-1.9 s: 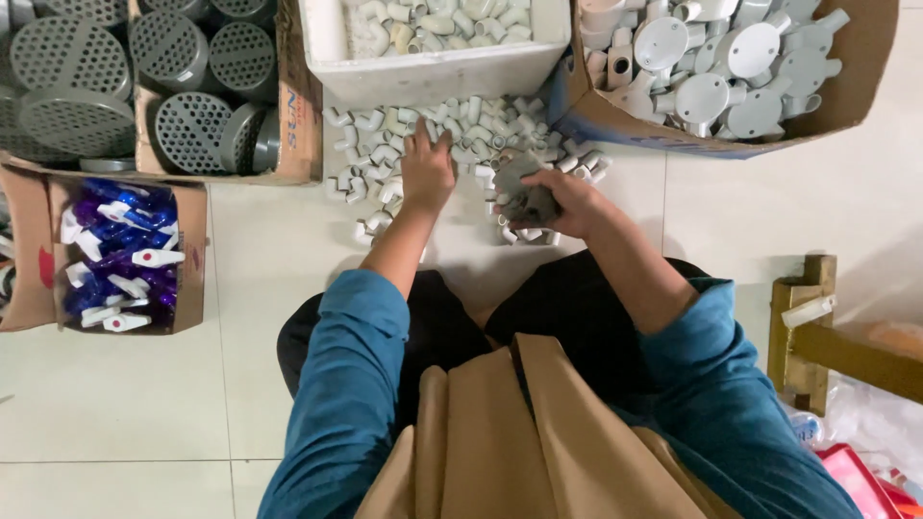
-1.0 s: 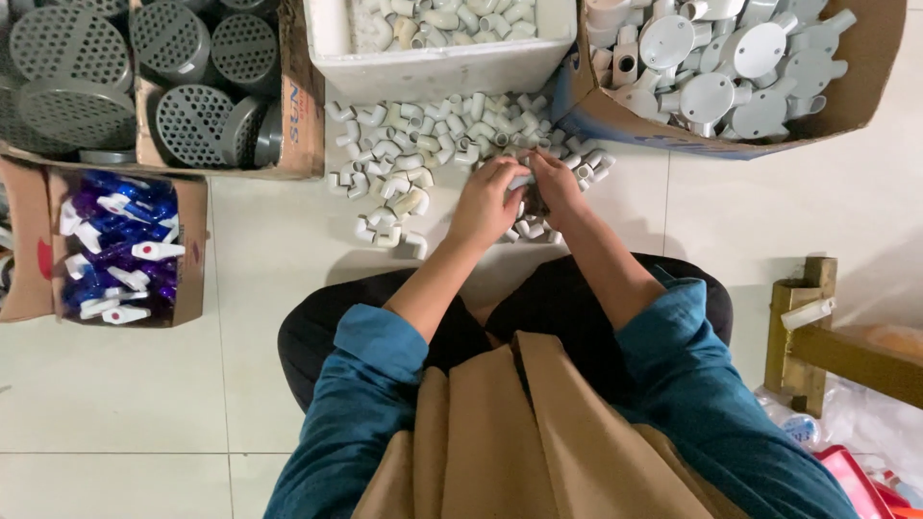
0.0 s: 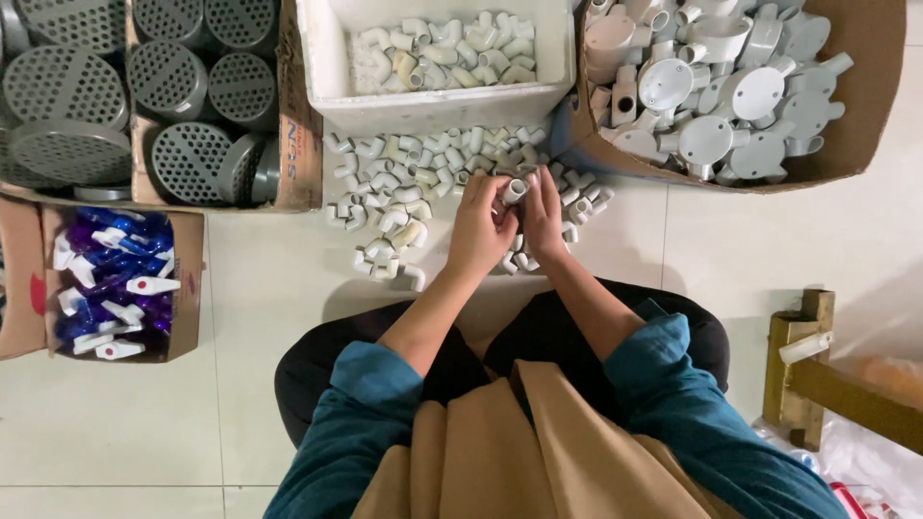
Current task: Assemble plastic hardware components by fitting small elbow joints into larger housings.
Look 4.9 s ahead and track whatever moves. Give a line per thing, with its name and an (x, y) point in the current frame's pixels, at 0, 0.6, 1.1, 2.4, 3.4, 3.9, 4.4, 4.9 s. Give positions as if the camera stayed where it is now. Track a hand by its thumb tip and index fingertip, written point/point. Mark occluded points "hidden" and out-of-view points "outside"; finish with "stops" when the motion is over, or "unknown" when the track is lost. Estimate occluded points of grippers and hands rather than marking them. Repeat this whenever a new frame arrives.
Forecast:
grey cloth: (526, 195) (524, 190) (528, 195) (518, 204) (519, 202) (537, 176) (524, 95) (537, 196)
white plastic elbow joint: (512, 192) (509, 198) (511, 193) (484, 224) (482, 178) (519, 196) (508, 57) hidden
left hand: (514, 211)/(510, 181) (521, 203)/(514, 189) (518, 201)/(505, 171) (501, 201)/(497, 202) (488, 173)/(479, 161) (514, 203)/(521, 161) (482, 155)/(467, 122) (484, 214)/(486, 191)
right hand: (523, 178)/(520, 168) (517, 189)/(515, 175) (525, 177)/(540, 173) (498, 204)/(503, 189) (499, 200)/(510, 191) (526, 172)/(521, 157) (543, 70)/(530, 71) (529, 185)/(531, 187)

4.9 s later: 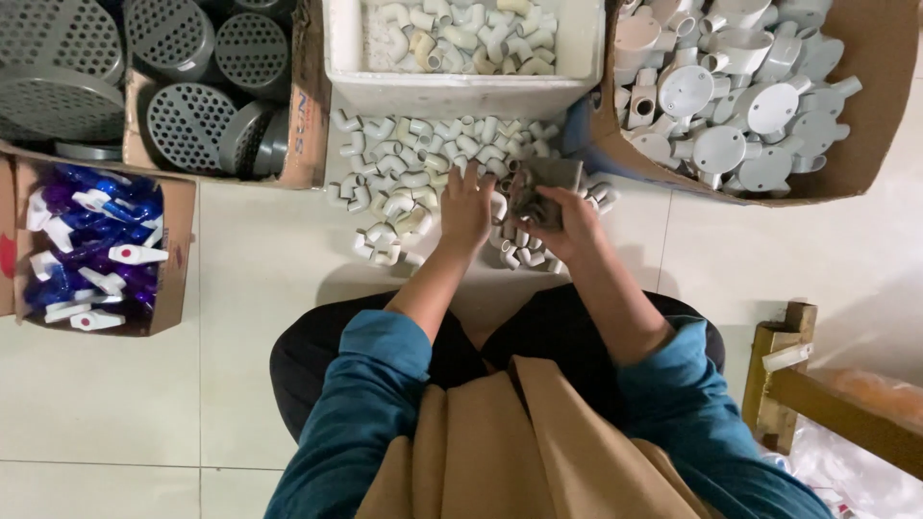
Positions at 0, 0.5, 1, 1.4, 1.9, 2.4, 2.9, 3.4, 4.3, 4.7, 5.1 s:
grey cloth: (544, 190) (525, 184) (553, 182) (556, 187) (559, 215) (549, 186) (572, 164) (555, 171) (545, 193) (546, 193) (552, 168)
white plastic elbow joint: hidden hidden (530, 195) (563, 183) (542, 201) (523, 195) (537, 184) (535, 171) (541, 181) (546, 166) (518, 153)
left hand: (486, 204)/(491, 181) (484, 184)/(458, 144) (534, 210)/(534, 185) (542, 194)/(534, 202) (543, 211)/(530, 200) (545, 207)/(524, 188) (540, 205)/(534, 194) (537, 176)/(536, 155) (542, 184)/(552, 174) (530, 176)/(533, 166) (511, 163)/(509, 159)
right hand: (538, 178)/(538, 181) (527, 174)/(535, 165) (537, 173)/(539, 176) (532, 193)/(536, 183) (539, 169)/(541, 185) (530, 168)/(539, 176) (561, 147)/(582, 135) (591, 140)/(537, 144) (554, 154)/(542, 151) (563, 155)/(550, 154) (542, 164)/(542, 156)

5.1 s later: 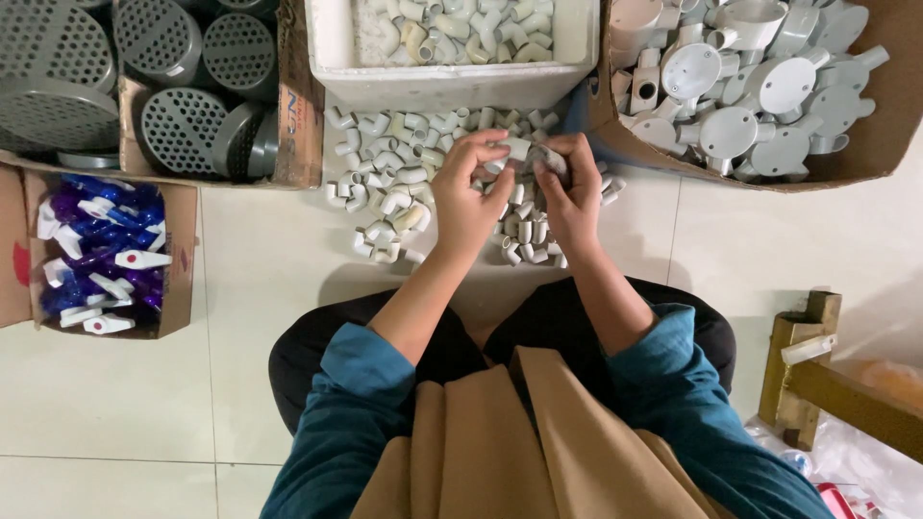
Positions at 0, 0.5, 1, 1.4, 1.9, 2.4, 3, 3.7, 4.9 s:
grey cloth: (549, 163) (556, 167) (561, 156) (561, 175) (563, 173) (578, 174) (547, 177) (574, 161) (552, 168)
white plastic elbow joint: (513, 150) (524, 181) (514, 158) (519, 156) (523, 159) (529, 172) (521, 184) (496, 152) hidden
left hand: (507, 160)/(504, 156) (519, 169)/(512, 183) (532, 166)/(517, 142) (528, 165)/(519, 142) (527, 172)/(528, 144) (520, 177)/(539, 146) (507, 183)/(530, 162) (506, 159)/(495, 137) (482, 194)/(473, 170)
right hand: (539, 160)/(539, 152) (538, 158)/(551, 159) (575, 150)/(554, 138) (541, 176)/(552, 167) (534, 180)/(552, 172) (545, 181)/(564, 170) (530, 181)/(530, 189) (586, 135)/(561, 146) (557, 148)/(544, 147)

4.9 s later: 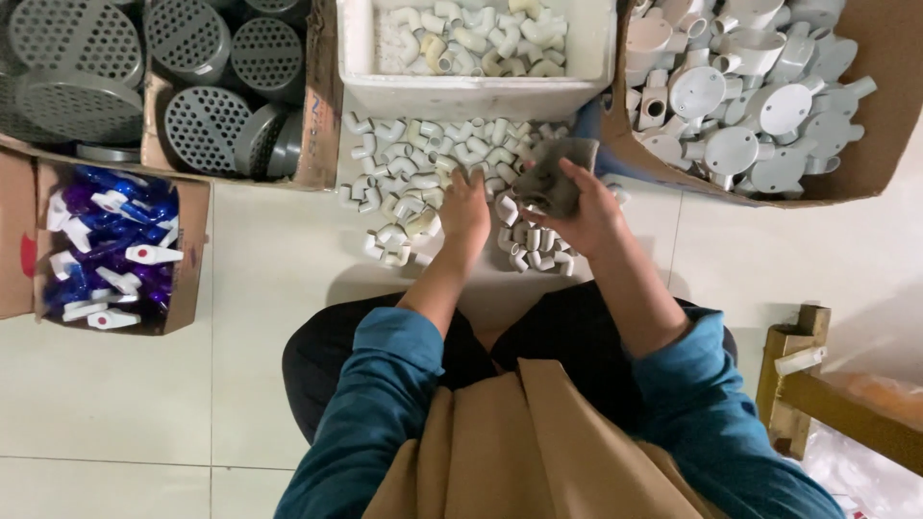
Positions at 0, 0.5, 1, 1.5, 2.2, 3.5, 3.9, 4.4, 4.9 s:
grey cloth: (555, 174) (528, 171) (558, 180) (576, 219) (565, 197) (569, 173) (605, 177) (600, 183) (598, 192)
white plastic elbow joint: hidden (511, 175) (537, 197) (545, 211) (558, 232) (547, 209) (574, 207) (563, 200) (547, 185)
left hand: (485, 199)/(476, 175) (522, 179)/(510, 163) (556, 214)/(532, 192) (545, 193)/(542, 228) (548, 218)/(535, 231) (539, 187)/(563, 183) (577, 229)/(571, 208) (565, 213)/(564, 185) (543, 195)/(553, 166)
right hand: (562, 155)/(548, 155) (556, 159)/(535, 133) (551, 173)/(554, 161) (552, 206)/(559, 201) (600, 172)/(566, 190) (561, 198)/(548, 159) (641, 146)/(613, 138) (626, 144)/(611, 149) (586, 188)/(580, 173)

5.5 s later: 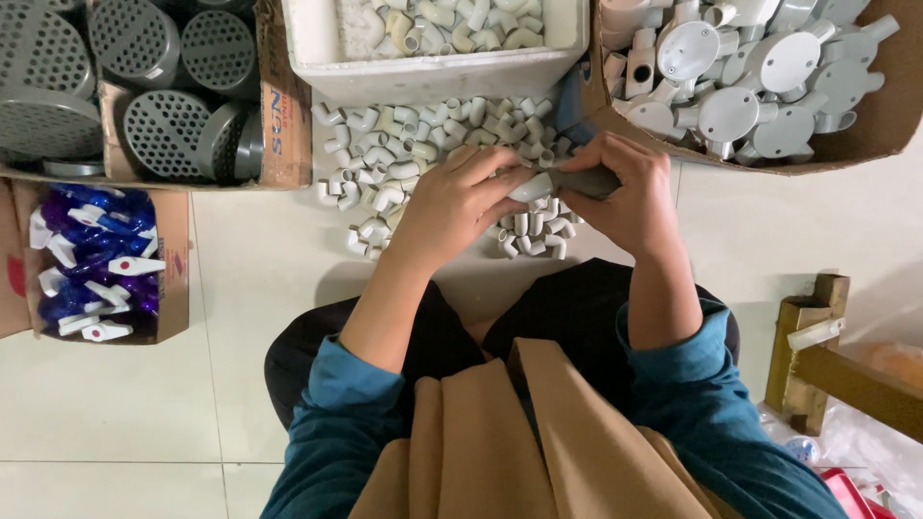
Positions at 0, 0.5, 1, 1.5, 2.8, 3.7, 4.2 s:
grey cloth: (583, 182) (554, 194) (566, 200) (569, 174) (559, 154) (537, 180) (548, 174)
white plastic elbow joint: (529, 187) (512, 174) (522, 184) (520, 177) (559, 106) hidden hidden
left hand: (527, 197)/(527, 174) (497, 160)/(509, 190) (515, 192)/(531, 167) (513, 185)/(529, 160) (474, 195)/(441, 156) (445, 179)/(429, 157) (547, 193)/(532, 152)
right hand: (561, 181)/(565, 165) (530, 179)/(529, 195) (563, 170)/(554, 181) (547, 170)/(558, 162) (578, 111)/(549, 125) (556, 159)/(557, 165) (562, 173)/(557, 137)

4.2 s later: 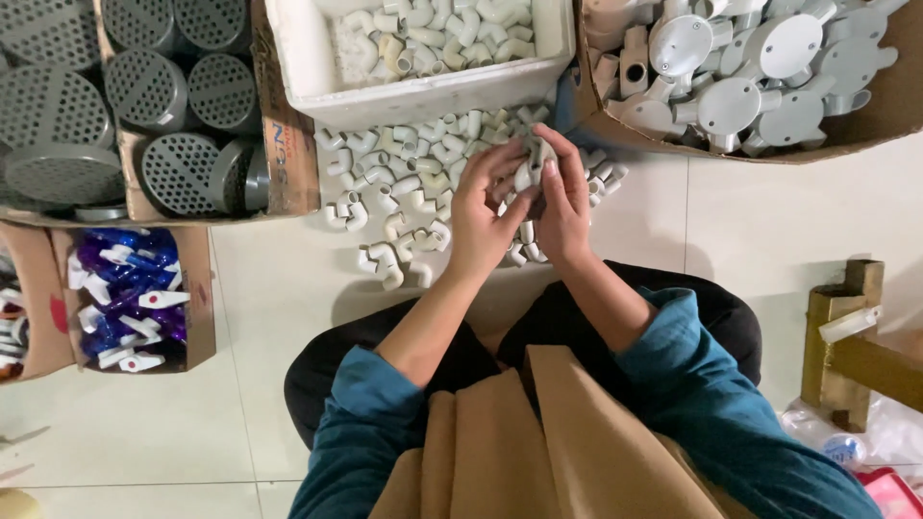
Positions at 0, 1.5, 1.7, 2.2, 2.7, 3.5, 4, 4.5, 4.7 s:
grey cloth: (538, 166) (556, 185) (539, 178) (555, 158) (541, 167) (549, 183) (556, 205) (585, 174) (569, 183)
white plastic elbow joint: (524, 176) (537, 197) (520, 183) (537, 187) (517, 199) (504, 187) (510, 210) (497, 188) (502, 194)
left hand: (538, 184)/(519, 145) (551, 206)/(542, 179) (525, 194)/(520, 166) (546, 197)/(518, 152) (535, 191)/(521, 185) (518, 197)/(515, 168) (504, 186)/(518, 197) (514, 196)/(520, 162) (523, 206)/(501, 167)
right hand: (552, 164)/(544, 128) (551, 152)/(540, 153) (543, 160)/(533, 154) (555, 152)/(544, 152) (539, 164)/(534, 166) (531, 179)/(531, 169) (535, 194)/(538, 188) (568, 157)/(577, 143) (562, 172)/(556, 165)

